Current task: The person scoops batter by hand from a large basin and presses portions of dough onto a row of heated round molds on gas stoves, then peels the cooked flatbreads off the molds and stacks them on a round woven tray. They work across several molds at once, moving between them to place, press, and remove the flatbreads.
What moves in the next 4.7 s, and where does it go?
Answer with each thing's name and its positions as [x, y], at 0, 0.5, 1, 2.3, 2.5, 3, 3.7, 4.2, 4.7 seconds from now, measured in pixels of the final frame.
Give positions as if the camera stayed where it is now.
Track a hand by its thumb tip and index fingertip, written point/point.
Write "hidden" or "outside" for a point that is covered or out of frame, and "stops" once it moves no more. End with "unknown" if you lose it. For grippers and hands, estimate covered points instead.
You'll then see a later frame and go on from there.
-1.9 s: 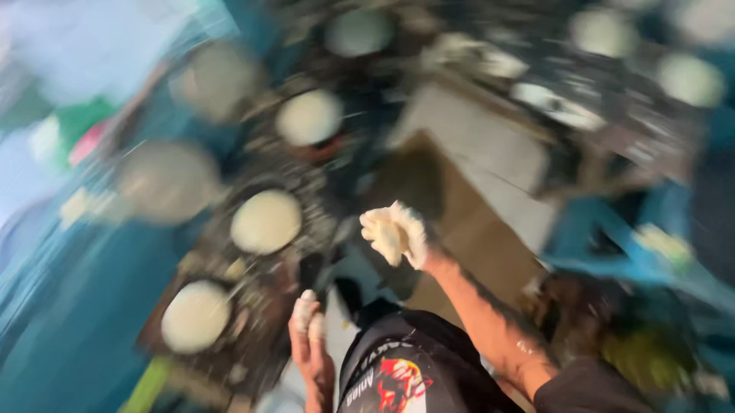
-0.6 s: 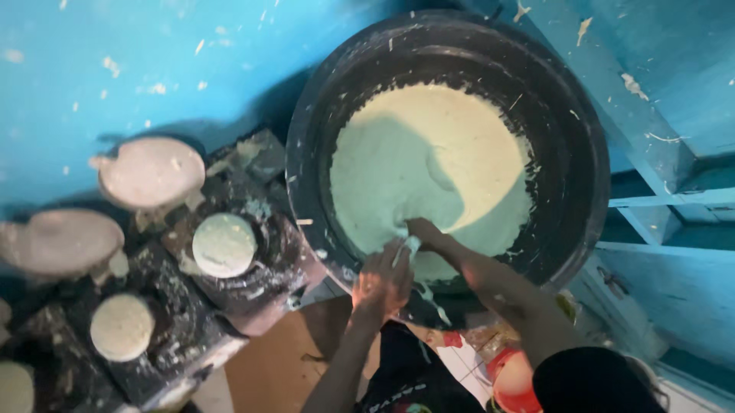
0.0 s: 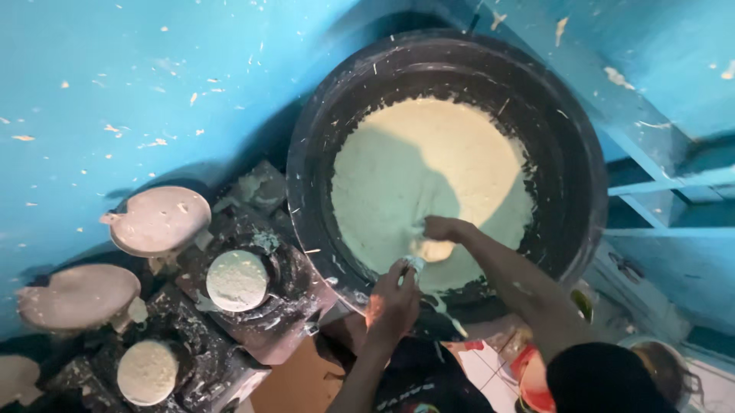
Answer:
lump of sticky pale dough: [432, 247] [555, 193] [515, 189] [249, 276] [250, 271] [249, 302] [237, 277] [264, 269] [257, 306]
stack of thin round flatbreads: [237, 281] [237, 281] [237, 281] [152, 367] [147, 371] [160, 362] [161, 361] [155, 365] [155, 368]
left hand: [416, 287]/[413, 268] [326, 325]/[318, 313] [202, 266]/[185, 254] [130, 376]/[97, 375] [157, 383]/[127, 374] [174, 359]/[164, 358] [195, 371]/[171, 361] [190, 351]/[166, 359] [197, 365]/[163, 361]
right hand: [416, 239]/[407, 234] [589, 212]/[574, 181] [527, 178]/[518, 169] [251, 282]/[246, 273] [249, 306]/[241, 292] [251, 304]/[241, 290] [236, 289]/[229, 275] [264, 267]/[260, 251] [258, 303]/[244, 303]

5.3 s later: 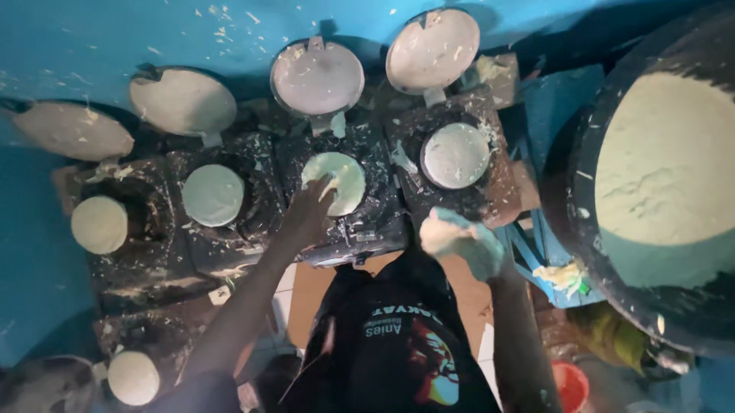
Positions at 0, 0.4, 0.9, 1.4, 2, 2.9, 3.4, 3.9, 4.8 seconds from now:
lump of sticky pale dough: [451, 237] [422, 267] [424, 284] [451, 262] [354, 157] [355, 167] [380, 157] [367, 144] [221, 165]
stack of thin round flatbreads: [333, 184] [337, 183] [339, 178] [339, 180] [214, 189] [217, 188] [215, 192] [213, 191] [117, 382]
left hand: [328, 219]/[332, 192] [340, 216]/[339, 191] [356, 204]/[349, 184] [340, 197]/[338, 172] [228, 202]/[225, 187] [228, 216]/[224, 195] [222, 233]/[220, 203] [220, 226]/[221, 213] [141, 388]/[138, 381]
right hand: [488, 227]/[449, 217] [442, 263]/[422, 248] [442, 286]/[430, 259] [462, 253]/[445, 234] [343, 190]/[344, 168] [345, 180]/[347, 156] [381, 160]/[385, 138] [360, 148]/[364, 127] [225, 188]/[220, 179]

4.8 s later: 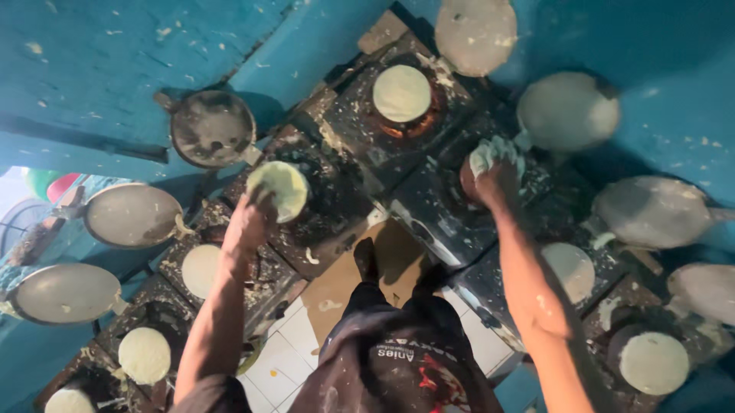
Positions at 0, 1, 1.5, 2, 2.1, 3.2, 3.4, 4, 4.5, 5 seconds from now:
lump of sticky pale dough: [495, 158] [495, 177] [529, 191] [524, 179] [479, 151] [417, 92] [420, 92] [453, 96] [386, 148] [293, 190]
stack of thin round flatbreads: [278, 190] [283, 188] [283, 188] [283, 188] [283, 188] [283, 195] [283, 193] [284, 199] [195, 177] [208, 267]
left hand: [277, 210]/[279, 202] [338, 187]/[342, 168] [438, 124]/[420, 92] [342, 84]/[350, 58] [298, 80]/[294, 60] [310, 229]/[292, 207] [303, 222]/[289, 198] [295, 238]/[287, 214] [201, 214]/[189, 199] [236, 289]/[220, 275]
right hand: [475, 172]/[477, 161] [487, 188]/[492, 174] [552, 204]/[560, 192] [530, 172]/[520, 165] [488, 139]/[480, 135] [403, 115]/[405, 106] [409, 109]/[413, 98] [468, 96]/[479, 81] [375, 159]/[369, 141] [286, 206]/[274, 188]

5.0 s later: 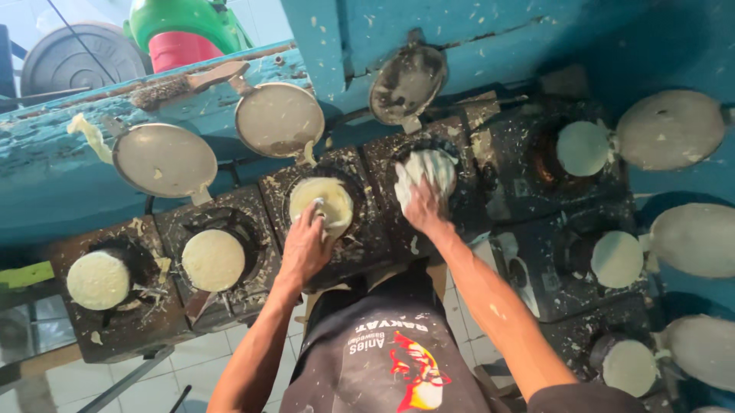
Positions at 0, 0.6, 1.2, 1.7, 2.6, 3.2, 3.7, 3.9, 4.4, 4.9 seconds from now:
lump of sticky pale dough: [425, 174] [410, 189] [431, 165] [462, 161] [330, 189] [330, 186] [337, 190] [337, 189] [405, 146] [330, 168]
stack of thin round flatbreads: [320, 206] [320, 202] [316, 208] [315, 210] [207, 255] [221, 252] stops
left hand: [332, 240]/[322, 218] [336, 225]/[321, 203] [328, 248]/[318, 218] [327, 254]/[319, 221] [225, 263]/[212, 248] [227, 284]/[229, 259] [249, 288]/[234, 260] [241, 282]/[228, 260] [240, 289]/[225, 265] [247, 294]/[229, 260]
right hand: [409, 185]/[408, 162] [398, 198]/[401, 171] [418, 165]/[427, 147] [473, 149]/[476, 140] [327, 201]/[314, 187] [315, 196]/[315, 171] [321, 200]/[323, 180] [315, 193]/[316, 173] [391, 156]/[394, 144] [334, 159]/[335, 152]

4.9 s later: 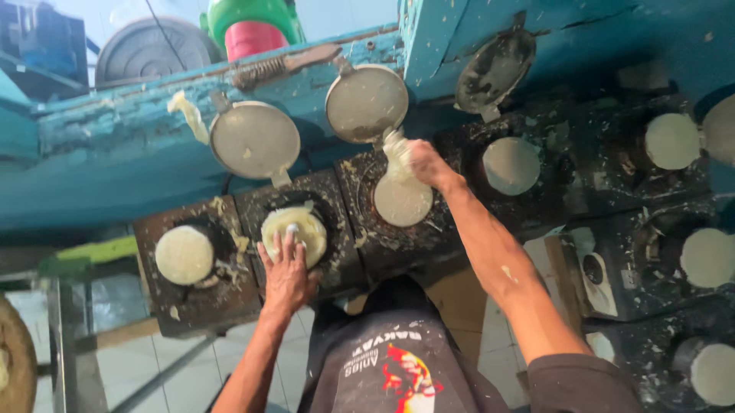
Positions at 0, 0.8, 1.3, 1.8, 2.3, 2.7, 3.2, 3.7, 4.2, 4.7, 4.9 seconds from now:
lump of sticky pale dough: [400, 157] [305, 216] [308, 220] [291, 242] [271, 231] [233, 240] [383, 238] [302, 277] [255, 301] [219, 336] [257, 343]
stack of thin round flatbreads: [293, 236] [156, 227] [178, 246] [179, 247] [183, 246] [184, 246] [173, 245] outside outside outside outside
left hand: [317, 277]/[300, 244] [192, 248]/[181, 232] [220, 265]/[202, 249] [226, 276]/[206, 250] [216, 277]/[201, 257] [216, 277]/[203, 260] [211, 264]/[201, 253] outside outside outside outside
right hand: [405, 148]/[405, 142] [298, 237]/[289, 222] [300, 241]/[298, 215] [286, 247]/[282, 221] [258, 249]/[256, 223] [236, 239]/[231, 214] [400, 204]/[370, 222] [306, 248]/[288, 249] [262, 266]/[237, 271] [222, 318]/[219, 306] [268, 321]/[256, 316]

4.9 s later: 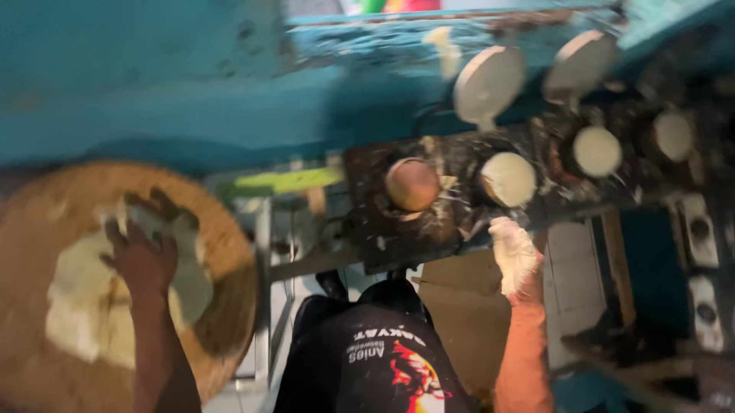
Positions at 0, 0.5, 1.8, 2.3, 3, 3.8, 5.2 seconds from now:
lump of sticky pale dough: [513, 254] [398, 170] [457, 156] [472, 172] [684, 380] outside outside
stack of thin round flatbreads: [149, 235] [135, 238] [135, 238] [135, 238] hidden hidden hidden
left hand: [175, 229]/[139, 211] [362, 235]/[359, 217] [344, 208]/[356, 201] [373, 244]/[368, 228] [589, 318]/[601, 306] outside outside
right hand: [537, 231]/[507, 232] [388, 180]/[387, 165] [449, 151]/[440, 146] [489, 176]/[465, 171] [710, 381]/[679, 372] outside outside

